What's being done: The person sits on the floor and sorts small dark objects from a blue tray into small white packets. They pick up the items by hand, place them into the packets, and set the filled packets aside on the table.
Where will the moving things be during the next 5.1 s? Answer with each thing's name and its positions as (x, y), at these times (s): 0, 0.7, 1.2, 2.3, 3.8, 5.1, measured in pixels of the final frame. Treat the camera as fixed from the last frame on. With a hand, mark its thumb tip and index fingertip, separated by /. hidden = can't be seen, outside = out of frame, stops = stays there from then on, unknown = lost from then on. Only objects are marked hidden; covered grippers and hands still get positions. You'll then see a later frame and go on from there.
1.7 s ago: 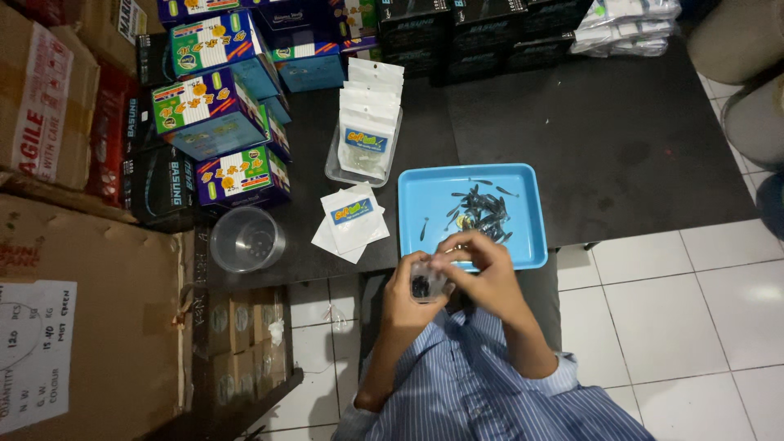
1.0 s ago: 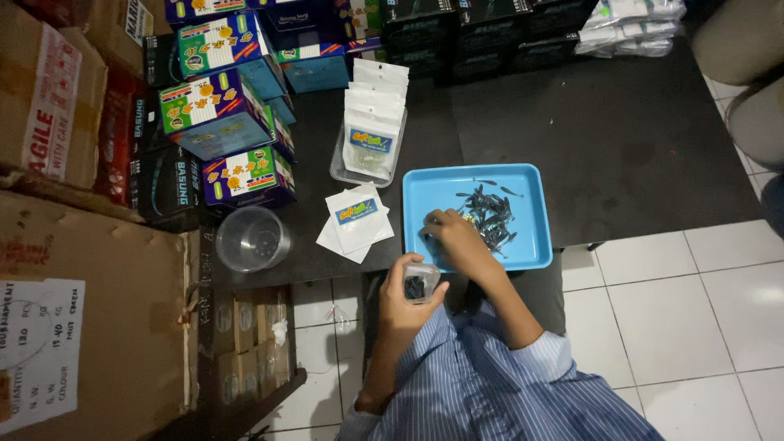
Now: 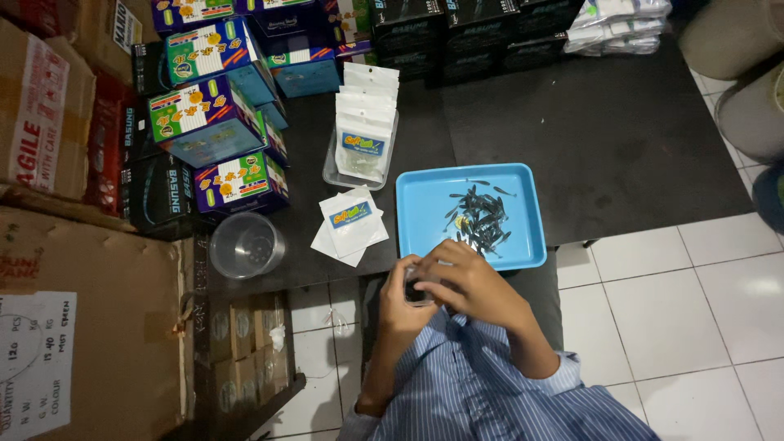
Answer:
white zip packet with blue logo: (418, 285) (410, 282) (411, 283) (402, 282) (414, 284) (416, 284)
left hand: (443, 296)/(423, 260) (439, 286)/(411, 258) (436, 286)/(412, 260) (442, 288)/(396, 254) (447, 291)/(410, 256) (441, 293)/(418, 260)
right hand: (416, 285)/(424, 288) (452, 257)/(444, 257) (460, 257)/(449, 249) (470, 240)/(473, 229) (458, 252)/(454, 253) (429, 280)/(427, 271)

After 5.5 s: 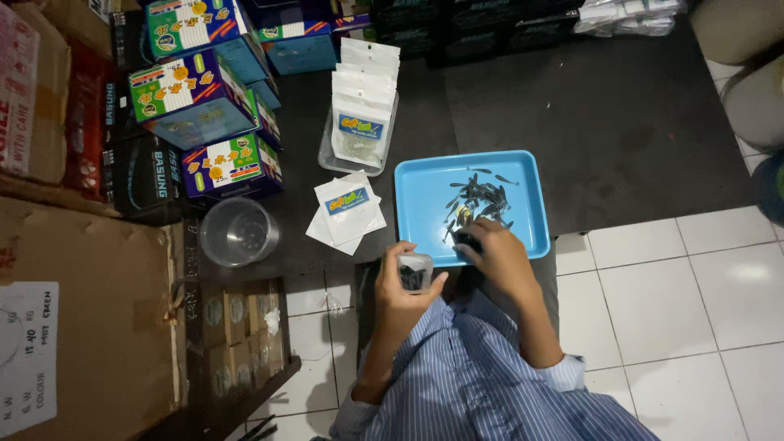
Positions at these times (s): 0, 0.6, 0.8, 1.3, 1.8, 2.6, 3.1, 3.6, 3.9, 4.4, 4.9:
left hand: (444, 276)/(413, 247) (443, 275)/(413, 247) (444, 278)/(419, 248) (445, 276)/(413, 246) (442, 276)/(411, 247) (444, 280)/(420, 247) (444, 279)/(418, 246) (439, 276)/(407, 248) (437, 275)/(405, 248) (443, 276)/(411, 244) (439, 269)/(392, 232)
right hand: (460, 246)/(461, 234) (451, 239)/(452, 232) (431, 269)/(434, 257) (451, 236)/(452, 223) (455, 238)/(453, 231) (436, 264)/(432, 263) (422, 275)/(419, 267) (438, 249)/(434, 245) (439, 242)/(436, 237) (431, 260)/(430, 259) (435, 266)/(414, 241)

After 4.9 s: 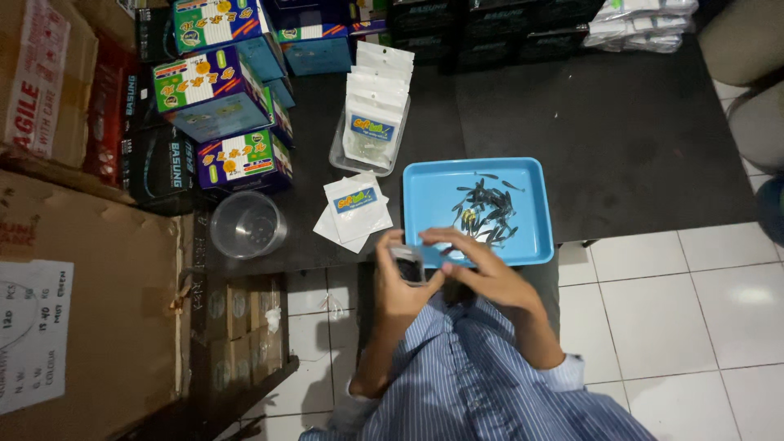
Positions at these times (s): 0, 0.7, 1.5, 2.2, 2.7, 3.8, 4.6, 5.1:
white zip packet with blue logo: (408, 266) (428, 236) (440, 252) (436, 256) (441, 259) (444, 261) (441, 258) (446, 265)
left hand: (445, 270)/(400, 231) (433, 268)/(403, 232) (441, 266)/(432, 254) (435, 249)/(431, 244) (423, 242)/(439, 242) (422, 241)/(440, 242) (453, 264)/(446, 239) (460, 269)/(451, 249)
right hand: (442, 265)/(422, 239) (436, 265)/(440, 234) (437, 278)/(443, 252) (436, 269)/(441, 241) (454, 244)/(454, 234) (460, 245)/(474, 213) (456, 256)/(482, 230) (459, 267)/(478, 246)

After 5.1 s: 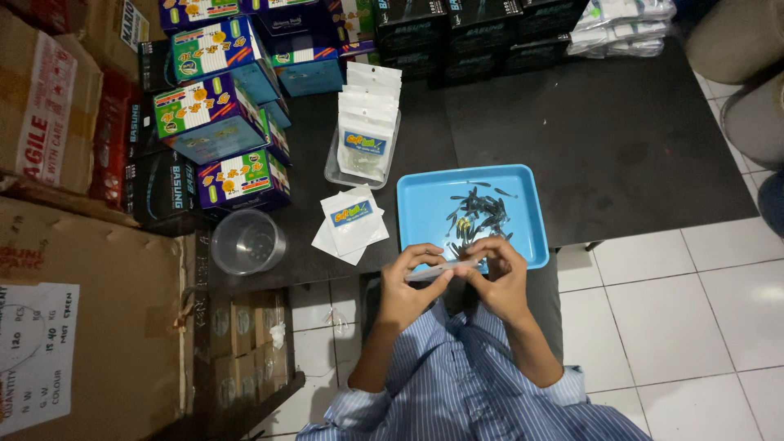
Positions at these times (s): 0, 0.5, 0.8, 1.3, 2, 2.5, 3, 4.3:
white zip packet with blue logo: (440, 269) (440, 272) (444, 273) (448, 271) (394, 153) (351, 147) (362, 162) (368, 145)
left hand: (452, 273)/(443, 253) (450, 276)/(429, 257) (452, 276)/(429, 257) (431, 278)/(408, 272) (346, 161)/(333, 152) (362, 191)/(356, 179) (364, 186)/(356, 191) (336, 219)/(333, 212)
right hand: (453, 271)/(470, 250) (460, 271)/(476, 245) (464, 263)/(483, 258) (469, 261)/(496, 268) (399, 158)/(404, 132) (362, 156)/(354, 125) (366, 184)/(370, 184) (470, 264)/(467, 256)

